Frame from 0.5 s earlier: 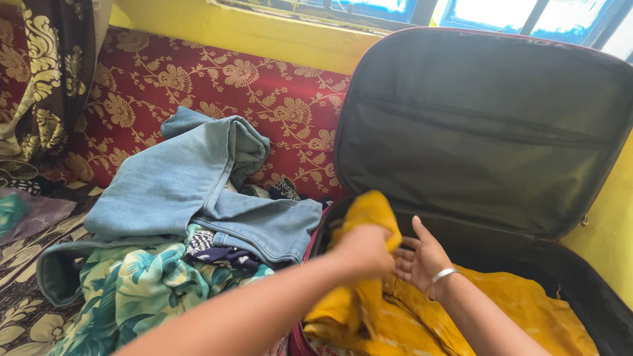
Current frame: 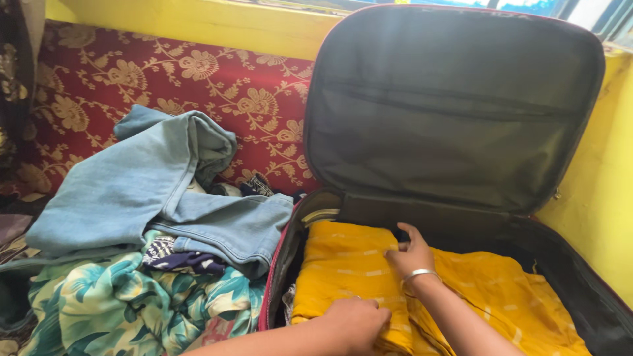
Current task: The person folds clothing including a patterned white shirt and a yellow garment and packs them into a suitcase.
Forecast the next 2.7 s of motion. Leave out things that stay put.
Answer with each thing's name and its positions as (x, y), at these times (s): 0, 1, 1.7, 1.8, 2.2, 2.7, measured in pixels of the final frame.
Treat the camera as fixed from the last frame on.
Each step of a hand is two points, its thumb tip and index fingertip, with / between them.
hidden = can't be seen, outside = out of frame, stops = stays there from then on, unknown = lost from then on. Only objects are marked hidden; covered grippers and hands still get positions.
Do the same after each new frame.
yellow garment with white dashes: (405, 292) (404, 293) (465, 308) (469, 313) (461, 313) (477, 308)
left hand: (375, 355)/(383, 322) (318, 241)/(319, 233) (444, 234)/(436, 219) (454, 249)/(441, 227) (394, 254)/(375, 250) (393, 257)/(371, 257)
right hand: (385, 253)/(399, 230) (305, 339)/(289, 307) (463, 325)/(476, 308) (480, 332)/(496, 317) (507, 352)/(504, 336) outside/(439, 348)

